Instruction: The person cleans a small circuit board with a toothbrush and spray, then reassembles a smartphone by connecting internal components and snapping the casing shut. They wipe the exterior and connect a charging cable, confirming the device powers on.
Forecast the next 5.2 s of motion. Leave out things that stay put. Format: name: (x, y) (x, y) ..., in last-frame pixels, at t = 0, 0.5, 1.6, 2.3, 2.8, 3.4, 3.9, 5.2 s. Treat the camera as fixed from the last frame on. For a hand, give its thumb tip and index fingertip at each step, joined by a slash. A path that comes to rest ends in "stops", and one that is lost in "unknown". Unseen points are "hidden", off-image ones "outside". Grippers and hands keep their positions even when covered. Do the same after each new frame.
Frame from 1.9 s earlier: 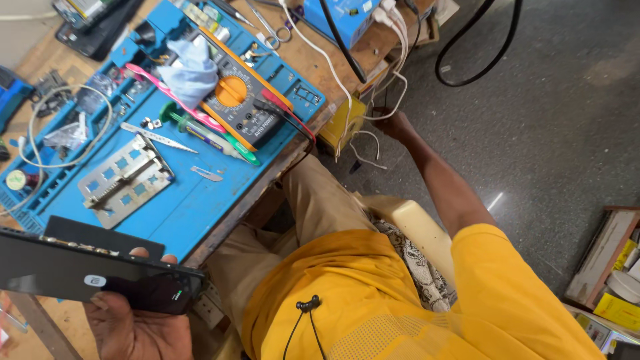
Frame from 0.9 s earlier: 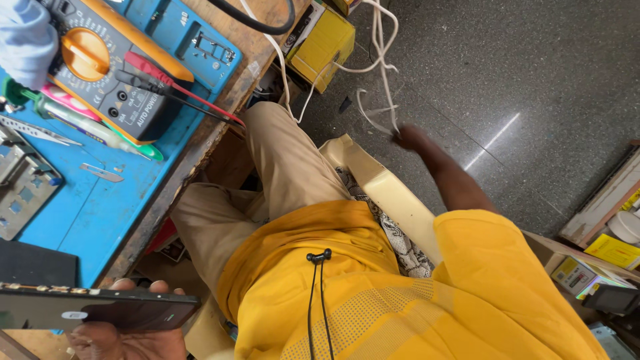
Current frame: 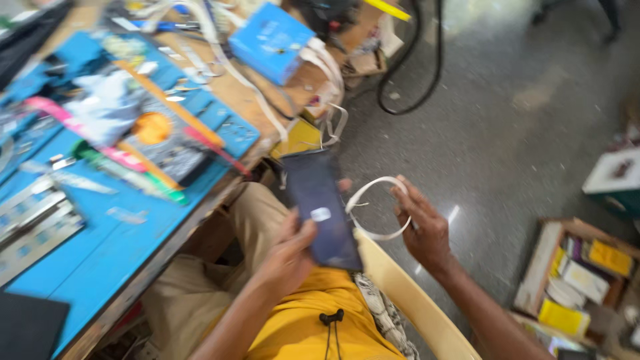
black Xiaomi smartphone: (320, 210) (320, 198) (90, 255) (67, 298) (293, 232) (260, 210) (210, 263) (43, 268)
white charging cable: hidden hidden hidden (340, 142) (411, 173) (391, 215) (450, 135) (210, 252)
white charging cable: (370, 186) (364, 217) (278, 223) (307, 258) (307, 258) (307, 258) (307, 258) hidden
left hand: (310, 224)/(324, 199) (307, 206)/(322, 192) (111, 283)/(91, 246) (114, 332)/(76, 286) (294, 263)/(295, 221) (263, 244)/(264, 208) (206, 277)/(202, 228) (51, 289)/(45, 258)
right hand: (398, 207)/(395, 187) (379, 210)/(362, 202) (292, 228)/(282, 210) (335, 142)/(338, 144) (406, 199)/(406, 200) (434, 234)/(421, 228) (622, 96)/(634, 85) (160, 267)/(148, 255)

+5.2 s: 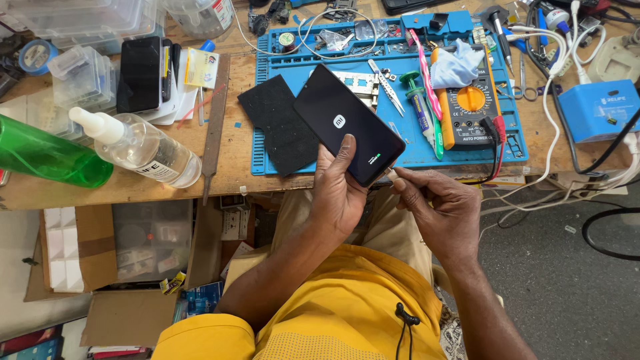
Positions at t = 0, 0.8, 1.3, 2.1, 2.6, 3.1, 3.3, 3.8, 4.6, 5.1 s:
black Xiaomi smartphone: (348, 125) (382, 137) (395, 140) (363, 100) (364, 109) (360, 111) (362, 109) stops
white charging cable: (440, 205) (382, 252) (373, 243) (360, 215) stops
left hand: (347, 139)/(346, 120) (367, 151)/(376, 127) (367, 188)/(369, 175) (341, 147)/(344, 129) (340, 155)/(342, 135) (336, 154)/(342, 135) (337, 154)/(342, 134) (337, 151)/(343, 134) (342, 140)/(348, 125) (342, 144)/(346, 128)
right hand: (398, 184)/(399, 170) (391, 179)/(391, 161) (393, 185)/(396, 171) (373, 143)/(374, 124) (374, 152)/(375, 130) stops

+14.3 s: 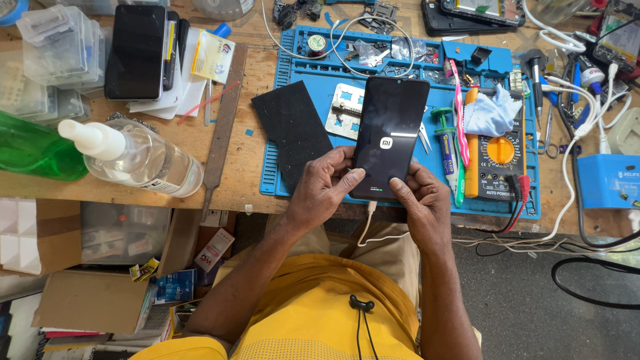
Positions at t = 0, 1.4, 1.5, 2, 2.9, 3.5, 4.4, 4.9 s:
black Xiaomi smartphone: (389, 139) (388, 137) (388, 137) (401, 130) (302, 133) stops
white charging cable: (361, 244) (360, 243) (360, 242) (368, 255) (334, 249) (327, 247) stops
black rectangular foam pad: (292, 131) hidden hidden (301, 137) (274, 127) (268, 113) stops
metal circuit board holder: (345, 111) (345, 111) (345, 111) (345, 111) (345, 111) (356, 114) outside (400, 11)
left hand: (362, 172)/(367, 156) (360, 170)/(366, 154) (362, 169)/(367, 155) (303, 162)/(277, 107) (279, 159)/(271, 113) (272, 165)/(266, 127) (275, 162)/(271, 128) (281, 165)/(277, 132)
right hand: (393, 181)/(396, 160) (393, 179)/(394, 160) (392, 179)/(393, 160) (414, 170)/(411, 153) (323, 160)/(319, 145) (380, 119)/(382, 109) outside outside

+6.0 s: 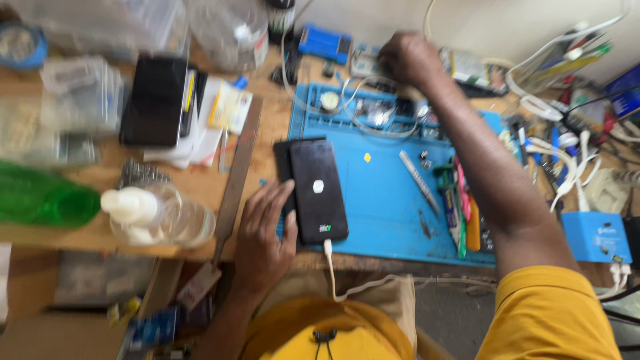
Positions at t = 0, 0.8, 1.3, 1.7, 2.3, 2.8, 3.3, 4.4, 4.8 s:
black Xiaomi smartphone: (318, 190) (318, 190) (318, 190) (318, 190) (318, 190) (318, 190) (318, 190) (342, 185) (375, 175)
white charging cable: (336, 298) (336, 298) (336, 298) (336, 298) (336, 298) (336, 298) (336, 298) (336, 285) (361, 295)
black rectangular foam pad: (285, 165) (285, 165) (285, 165) (285, 165) (285, 165) (285, 165) (285, 165) (285, 165) (315, 186)
metal circuit board holder: (370, 62) (382, 76) stops
small scalpel blade: (424, 224) (424, 224) (424, 225) (423, 225) (415, 208) (408, 193) (408, 193) (408, 193) hidden
left hand: (291, 212)/(289, 181) (284, 216)/(280, 184) (289, 217)/(280, 186) (288, 221)/(277, 196) (289, 220)/(279, 194) (291, 219)/(280, 192) (294, 218)/(281, 186) (296, 183)/(320, 161) (306, 206)/(291, 165)
right hand: (380, 59)/(379, 55) (394, 262)/(392, 245) (397, 199)/(398, 189) (426, 225)/(433, 218) (426, 226)/(435, 228) (424, 190)/(427, 178) (396, 228)/(391, 209) (362, 225)/(380, 179) (392, 216)/(412, 173)

